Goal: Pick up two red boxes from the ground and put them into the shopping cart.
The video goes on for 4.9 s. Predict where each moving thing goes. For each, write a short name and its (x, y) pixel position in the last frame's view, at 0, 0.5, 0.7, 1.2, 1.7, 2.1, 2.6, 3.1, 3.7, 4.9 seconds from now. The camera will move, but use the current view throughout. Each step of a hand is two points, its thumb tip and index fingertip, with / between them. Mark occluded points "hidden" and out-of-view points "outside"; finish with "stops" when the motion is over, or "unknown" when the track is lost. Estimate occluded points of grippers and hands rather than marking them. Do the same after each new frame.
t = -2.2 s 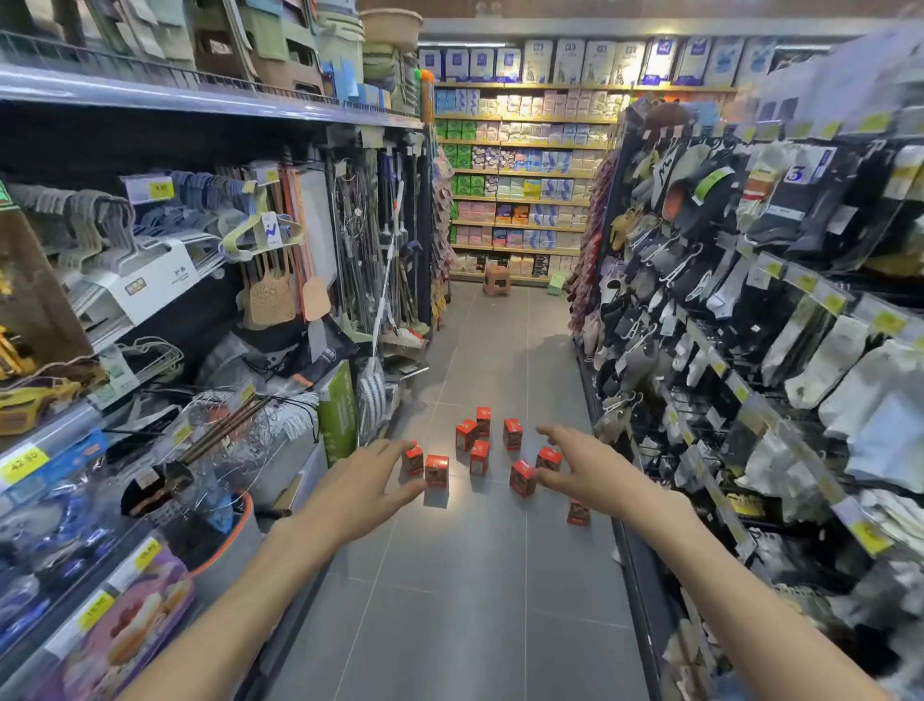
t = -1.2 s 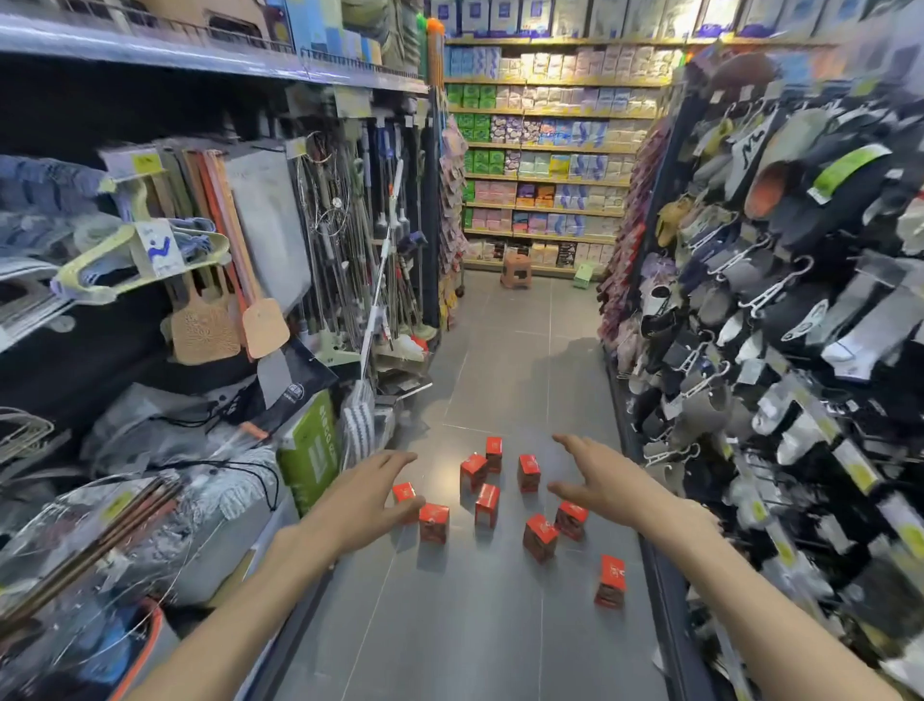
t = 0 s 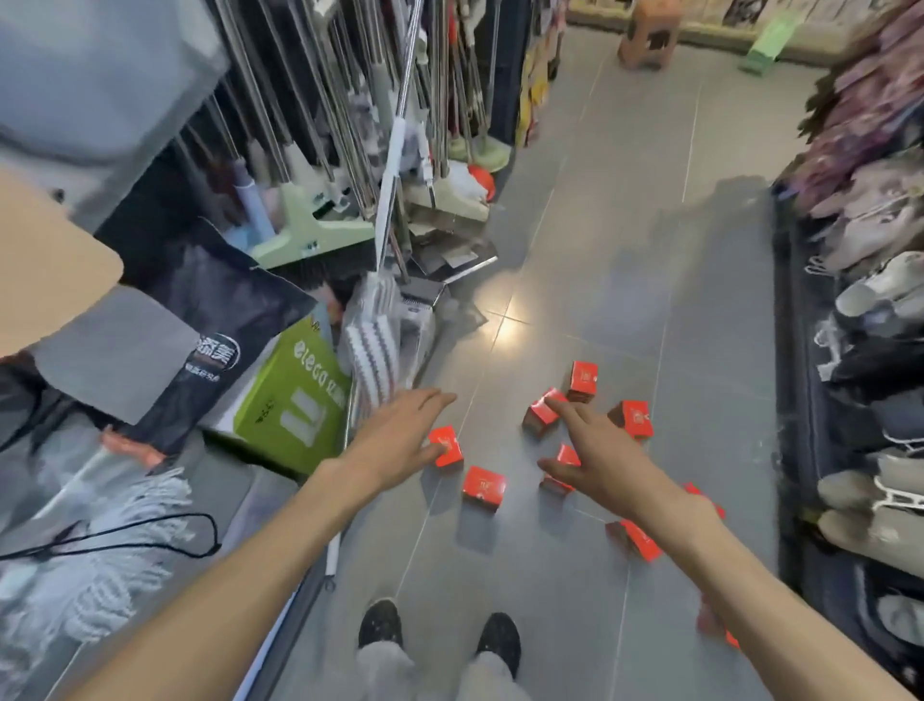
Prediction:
red box: (446, 449) (446, 449) (446, 449) (444, 459) (427, 467) (432, 460) (425, 410) (324, 299) outside hidden
red box: (484, 490) (484, 490) (484, 490) (484, 490) (482, 486) (487, 476) (507, 425) (486, 261) outside hidden
left hand: (444, 446)/(450, 395) (418, 475)/(444, 438) (422, 457)/(455, 435) (432, 465)/(451, 444) (432, 489)/(431, 454) (438, 480)/(437, 446) (432, 437)/(426, 386) (338, 328)/(303, 231) unknown
right hand: (541, 459)/(551, 394) (485, 481)/(494, 445) (485, 482)/(492, 448) (487, 484)/(497, 450) (474, 501)/(487, 457) (477, 491)/(489, 457) (494, 441)/(513, 393) (477, 274)/(484, 166) outside unknown

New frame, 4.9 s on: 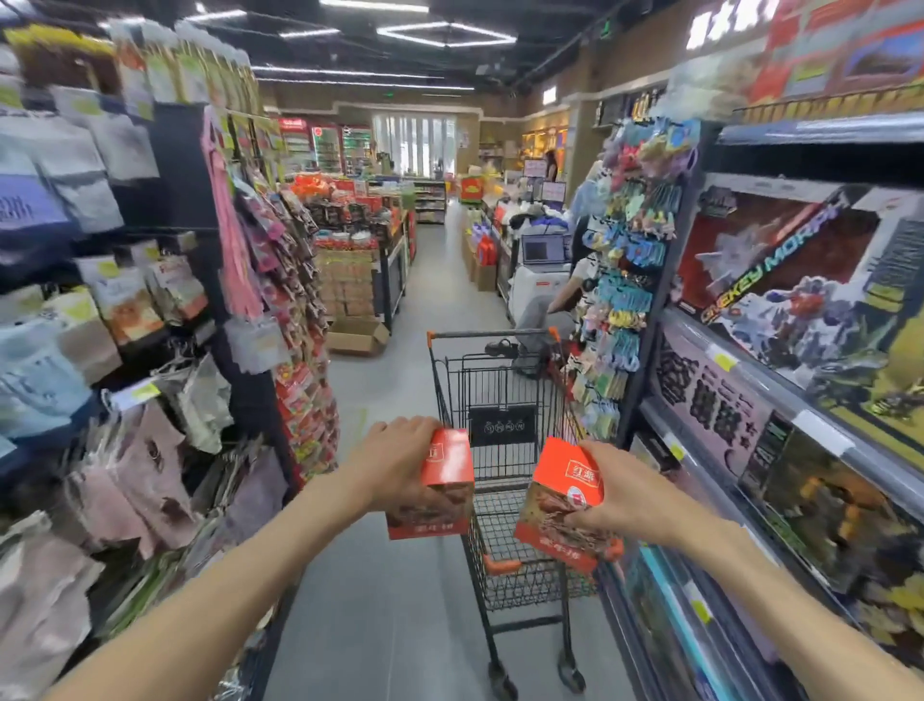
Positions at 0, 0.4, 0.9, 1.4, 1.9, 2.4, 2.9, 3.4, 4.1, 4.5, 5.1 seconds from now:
red box: (436, 483) (402, 387) (440, 329) (521, 350) (542, 414) (544, 456) (546, 464) (546, 464) (546, 462) (545, 448) hidden
red box: (564, 503) (489, 389) (502, 343) (567, 373) (563, 432) (548, 478) (548, 488) (551, 490) (554, 494) stops
left hand: (459, 508)/(442, 433) (415, 398)/(405, 355) (445, 338)/(451, 314) (516, 359)/(535, 337) (530, 419)/(554, 409) (531, 460)/(556, 451) (534, 466)/(558, 456) (533, 467)/(558, 456) (535, 464)/(559, 453) (534, 450)/(557, 441) (557, 410)/(592, 411)
right hand: (563, 524)/(571, 459) (485, 397)/(493, 358) (491, 341)/(511, 319) (550, 369)/(581, 358) (546, 417)/(584, 420) (534, 463)/(569, 466) (535, 475)/(566, 472) (540, 484)/(567, 475) (541, 487)/(566, 473) (534, 477)/(560, 460) (557, 452)/(597, 451)

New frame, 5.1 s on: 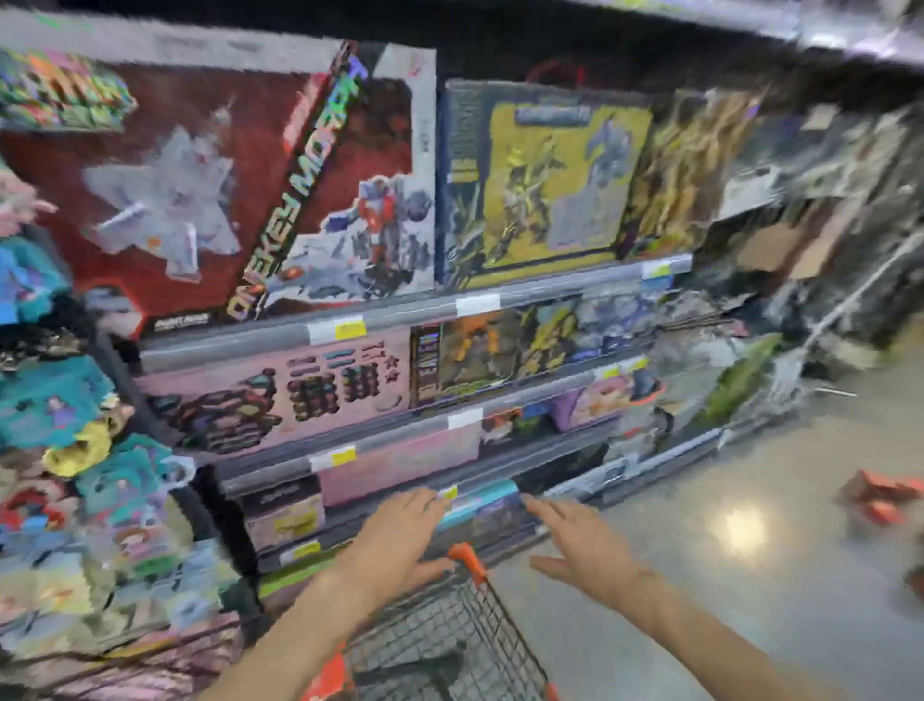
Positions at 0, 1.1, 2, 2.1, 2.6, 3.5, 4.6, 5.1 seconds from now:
red box: hidden (878, 519) (878, 519) (878, 519) (878, 519) (878, 519) (910, 502) outside
left hand: (455, 570)/(449, 505) outside outside outside outside (913, 524)/(886, 497) (917, 502)/(921, 492) outside
right hand: (534, 567)/(527, 500) outside outside outside outside outside outside outside

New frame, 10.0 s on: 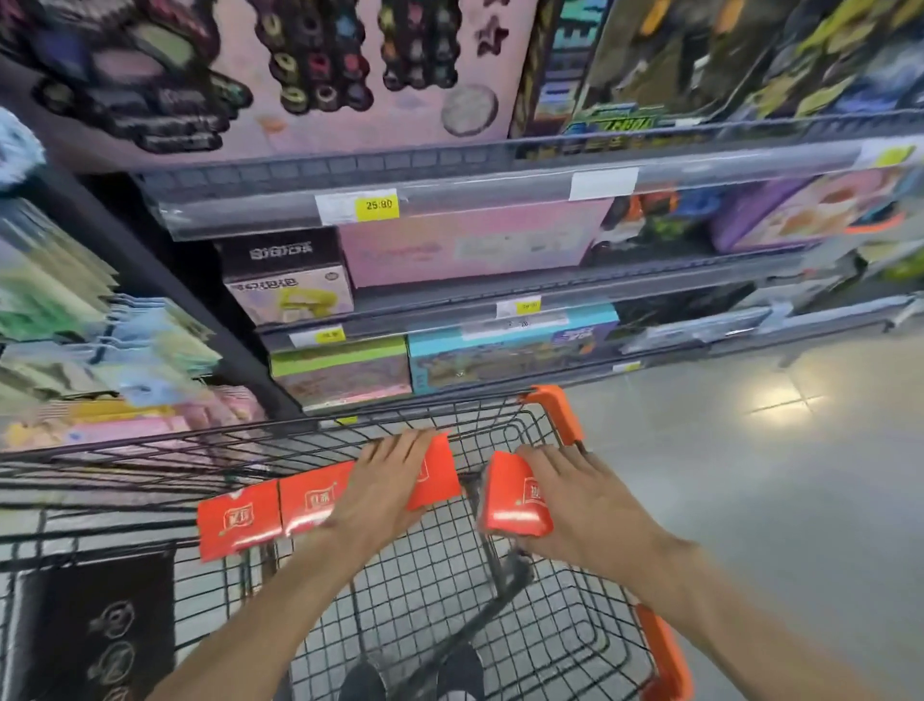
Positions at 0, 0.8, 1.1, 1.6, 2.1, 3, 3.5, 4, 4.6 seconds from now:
red box: (432, 471) (403, 477) (402, 476) (405, 487) (405, 487) hidden hidden hidden hidden
red box: (514, 496) (457, 464) (455, 463) (469, 463) (469, 463) hidden hidden hidden hidden
left hand: (433, 510)/(432, 424) (396, 514)/(389, 449) (394, 511)/(384, 447) (408, 507)/(410, 456) outside unknown
right hand: (512, 545)/(518, 453) (473, 502)/(453, 435) (466, 495)/(447, 425) (495, 497)/(481, 438) outside unknown

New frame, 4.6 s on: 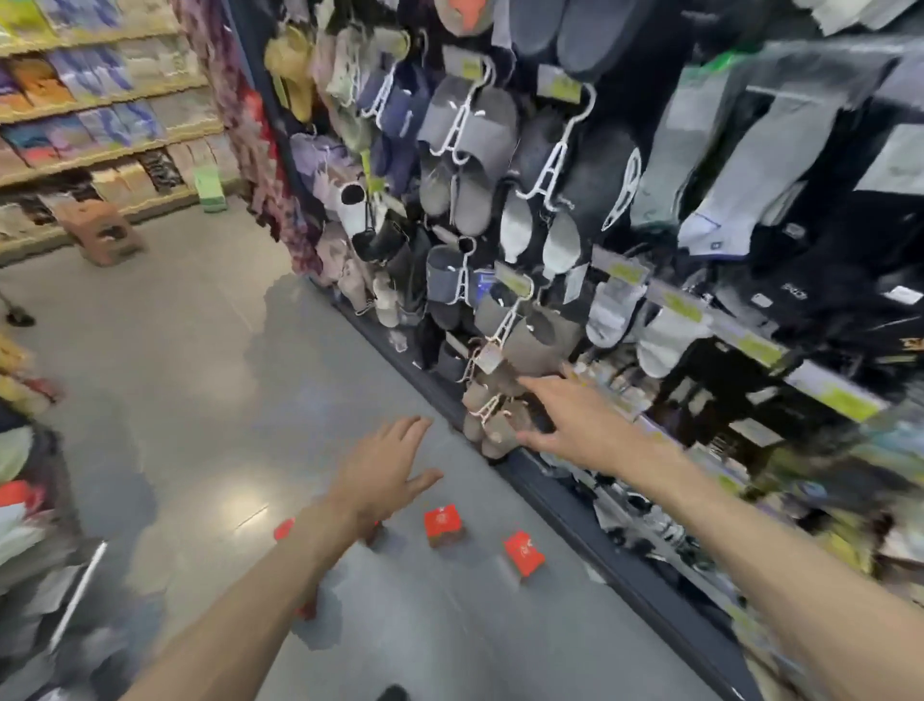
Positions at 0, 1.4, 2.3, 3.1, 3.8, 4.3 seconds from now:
red box: (443, 525) (447, 526) (446, 519) (529, 401) outside hidden
red box: (524, 554) (524, 554) (521, 547) (664, 462) hidden hidden
left hand: (444, 466)/(428, 416) (453, 540)/(448, 507) (453, 534)/(451, 499) (530, 425)/(560, 351) outside unknown
right hand: (518, 433)/(520, 379) (503, 543)/(523, 515) (507, 550)/(527, 526) (650, 469)/(696, 401) unknown

